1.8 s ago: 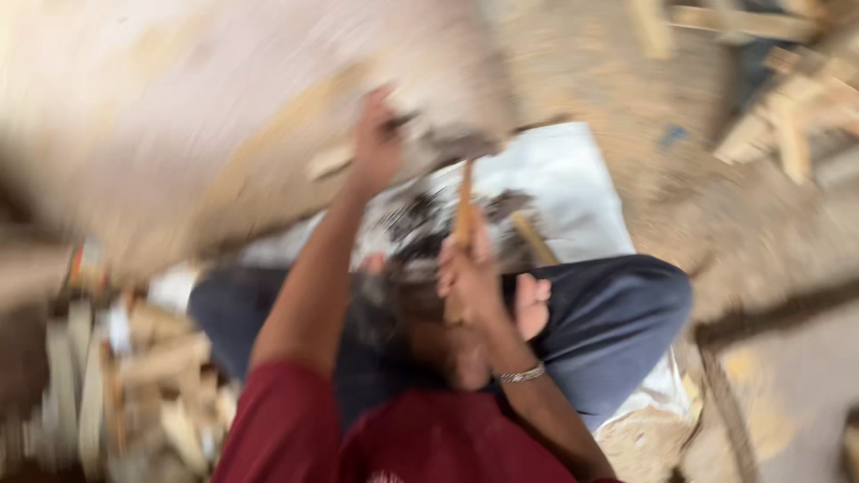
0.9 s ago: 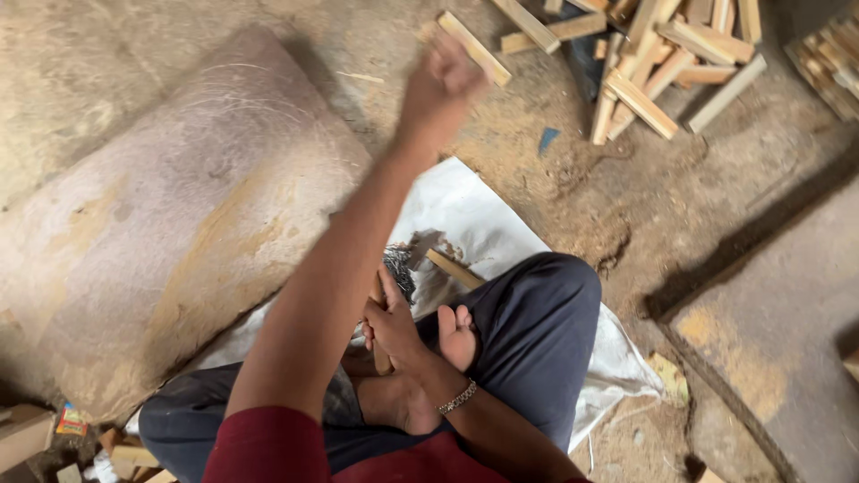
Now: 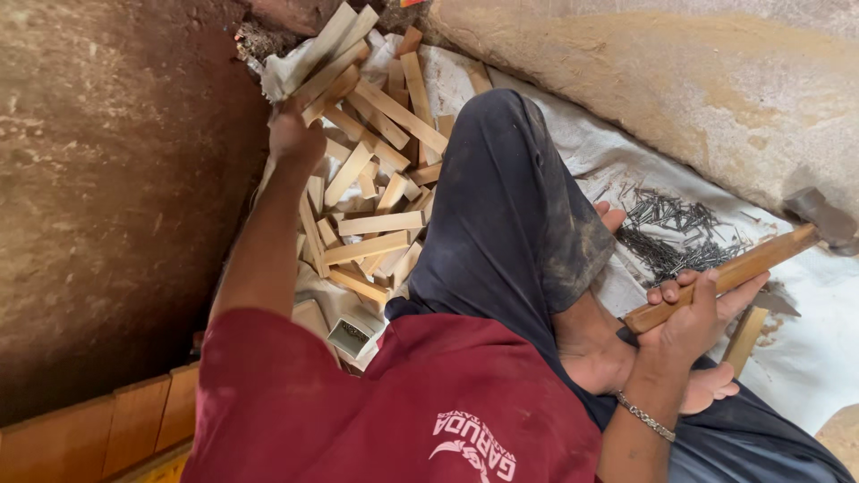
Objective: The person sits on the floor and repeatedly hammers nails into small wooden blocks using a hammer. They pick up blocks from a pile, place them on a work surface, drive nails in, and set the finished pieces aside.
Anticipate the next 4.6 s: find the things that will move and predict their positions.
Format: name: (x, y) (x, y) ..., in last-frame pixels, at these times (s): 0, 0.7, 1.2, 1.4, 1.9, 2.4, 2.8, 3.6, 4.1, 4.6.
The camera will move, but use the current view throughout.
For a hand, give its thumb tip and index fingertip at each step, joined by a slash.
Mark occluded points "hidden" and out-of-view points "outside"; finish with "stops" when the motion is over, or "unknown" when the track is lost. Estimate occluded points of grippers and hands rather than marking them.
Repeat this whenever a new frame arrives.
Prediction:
ball-peen hammer with wooden handle: (745, 267) (750, 273) (752, 274) (750, 274) (749, 276) (748, 273) (749, 272) (733, 269) stops
yellow-tan wooden block: hidden hidden hidden hidden hidden hidden hidden (640, 94) (742, 129) (747, 118)
bunch of greyish wooden blocks: (326, 59) (336, 50) (345, 51) (344, 51) (346, 55) (355, 74) (378, 96) hidden hidden hidden
left hand: (320, 119)/(305, 95) (334, 97)/(316, 61) (341, 99)/(321, 65) (340, 99)/(317, 59) (339, 121)/(312, 67) (338, 128)/(325, 79) (403, 180)/(369, 125) (649, 53)/(695, 61) (745, 146)/(779, 99) (700, 175)/(720, 149)
right hand: (712, 274)/(767, 276) (714, 280)/(771, 282) (713, 279)/(771, 283) (712, 280)/(773, 282) (709, 282)/(771, 285) (708, 281)/(769, 283) (710, 278)/(771, 281) (691, 275)/(754, 273) (690, 273)/(724, 260) (695, 271)/(702, 264)

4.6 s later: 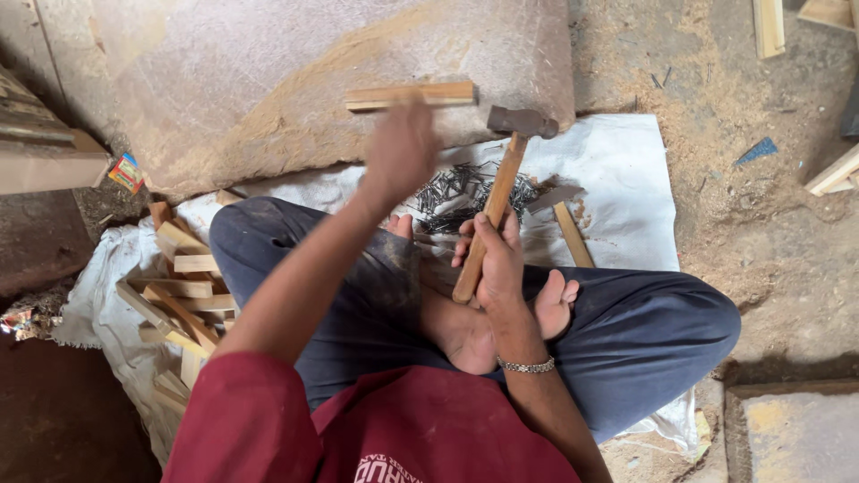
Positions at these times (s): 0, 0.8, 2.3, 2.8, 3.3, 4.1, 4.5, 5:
ball-peen hammer with wooden handle: (499, 195) (506, 188) (494, 198) (507, 183) (506, 141) (505, 192) stops
yellow-tan wooden block: (409, 97) (409, 97) (404, 102) (404, 101) (403, 99) (407, 96) (439, 54) (417, 105)
left hand: (437, 142)/(433, 115) (459, 208)/(465, 206) (452, 88)/(461, 85) (468, 95)/(469, 70) (471, 98)/(453, 41) (464, 103)/(460, 47) (446, 34)/(450, 8) (406, 110)/(401, 98)
right hand: (480, 216)/(487, 205) (493, 205)/(496, 204) (479, 221)/(483, 205) (488, 213)/(529, 176) (490, 187)/(518, 139) (487, 217)/(524, 180) stops

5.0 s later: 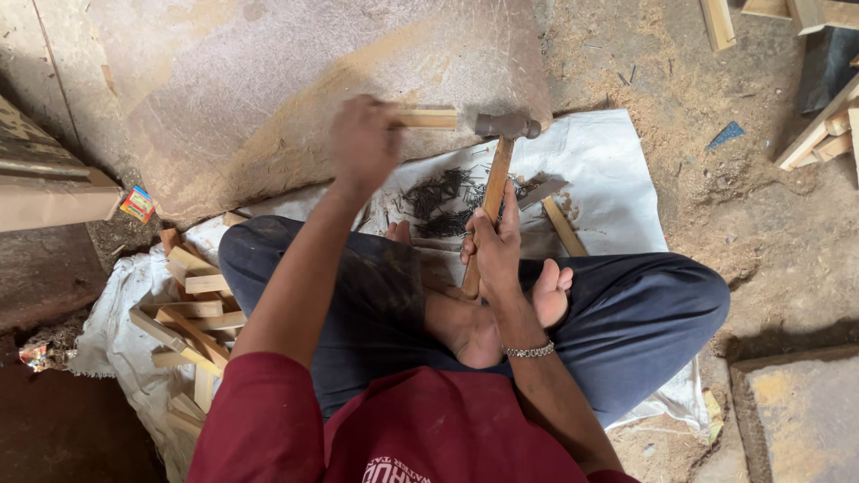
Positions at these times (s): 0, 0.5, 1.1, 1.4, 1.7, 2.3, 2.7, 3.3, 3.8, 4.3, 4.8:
ball-peen hammer with wooden handle: (494, 192) (493, 194) (500, 192) (493, 148) (500, 172) (494, 203) (495, 202) (492, 128) (551, 103) (503, 194) (477, 202)
yellow-tan wooden block: (407, 118) (406, 108) (406, 108) (406, 108) (406, 108) (396, 115) (397, 116) (400, 114) (401, 111) (404, 110) (399, 76)
left hand: (397, 124)/(391, 113) (450, 174)/(439, 168) (453, 196)/(448, 192) (448, 192)/(452, 182) (440, 169)/(444, 161) (438, 95)/(447, 89) (444, 97)/(449, 93) (460, 102)/(440, 56) (444, 105)/(426, 51) (439, 102)/(430, 60) (381, 103)/(370, 53)
right hand: (478, 214)/(509, 181) (479, 214)/(510, 181) (485, 210)/(520, 176) (475, 184)/(504, 138) (483, 201)/(517, 161) (475, 230)/(508, 197) (475, 229)/(508, 197) (481, 182)/(501, 135) (507, 174)/(542, 139) (484, 222)/(516, 185) (460, 222)/(491, 193)

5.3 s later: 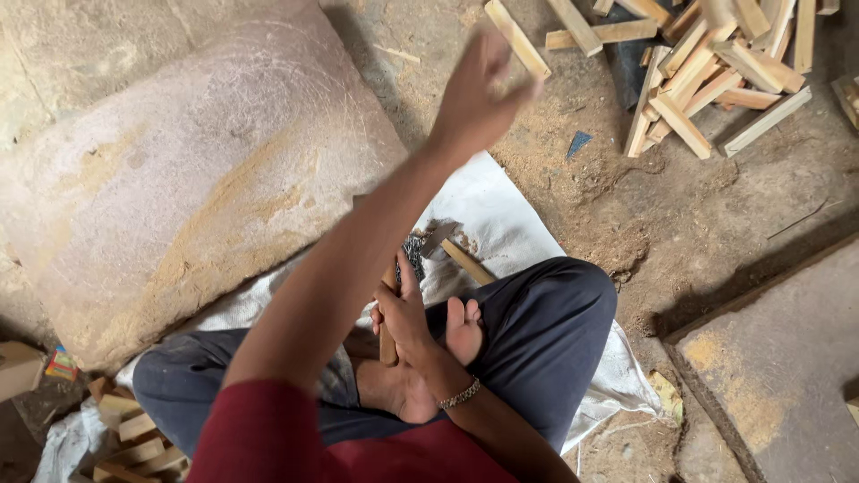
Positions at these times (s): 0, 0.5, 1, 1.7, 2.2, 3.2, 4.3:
ball-peen hammer with wooden handle: (389, 279) (411, 249) (414, 242) (414, 251) (403, 259) (394, 224) (405, 256)
whitish wooden block: hidden hidden hidden (175, 268) (318, 199) (302, 212) (298, 217)
left hand: (527, 81)/(496, 26) (67, 398)/(97, 380) (136, 461)/(137, 478) (181, 317)/(182, 294) (314, 223)/(311, 201) (392, 274)/(388, 270) (331, 183)/(336, 178)
right hand: (375, 286)/(395, 246) (402, 271)/(423, 232) (406, 267)/(425, 228) (405, 266)/(408, 266) (397, 269)/(397, 251) (380, 251)/(391, 228) (388, 277)/(396, 259)

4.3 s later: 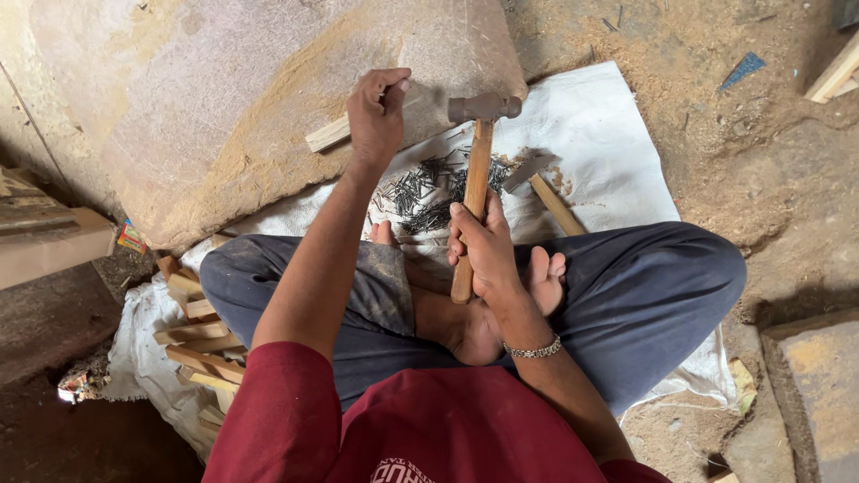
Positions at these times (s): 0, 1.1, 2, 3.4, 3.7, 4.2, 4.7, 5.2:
ball-peen hammer with wooden handle: (476, 185) (443, 116) (478, 171) (480, 179) (481, 179) (489, 148) (463, 141) (477, 178)
whitish wooden block: (360, 119) (357, 118) (354, 119) (376, 99) (364, 101) stops
left hand: (400, 81)/(408, 75) (423, 86)/(392, 40) (414, 101)/(396, 45) (403, 101)/(391, 77) (451, 199)/(447, 188) (455, 191)/(456, 187) (438, 182)/(440, 171) (405, 118)/(415, 109)
right hand: (454, 207)/(464, 187) (441, 172)/(458, 115) (463, 197)/(491, 145) (460, 202)/(494, 159) (462, 198)/(499, 157) (469, 180)/(502, 129) (449, 171)/(474, 116) (455, 207)/(493, 160)

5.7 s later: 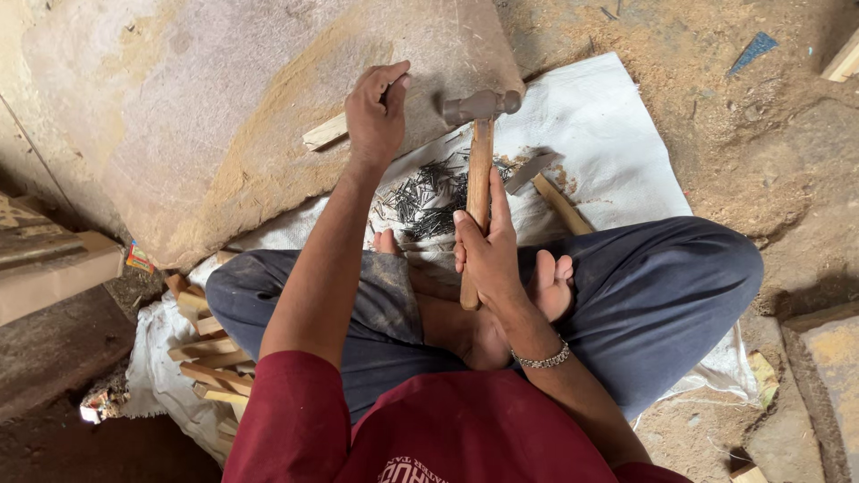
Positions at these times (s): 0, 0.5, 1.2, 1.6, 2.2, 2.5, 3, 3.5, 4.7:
ball-peen hammer with wooden handle: (479, 185) (473, 172) (451, 85) (455, 115) (465, 187) (460, 188) (466, 199) (499, 166) (487, 182)
whitish wooden block: (357, 119) (357, 117) (356, 116) (353, 116) (369, 105) (365, 19) hidden hidden hidden
left hand: (403, 78)/(406, 68) (414, 79)/(418, 65) (414, 80)/(377, 27) (408, 80)/(372, 27) (356, 120)/(349, 76) (378, 36)/(371, 27) (619, 45)/(612, 16) (171, 352)/(160, 358) (259, 135)/(271, 117)
right hand: (458, 216)/(494, 170) (457, 204)/(484, 149) (448, 170)/(464, 109) (454, 172)/(468, 117) (448, 216)/(479, 170) (444, 211)/(472, 167) (449, 212)/(478, 166) (483, 190)/(514, 150) (470, 206)/(505, 155)

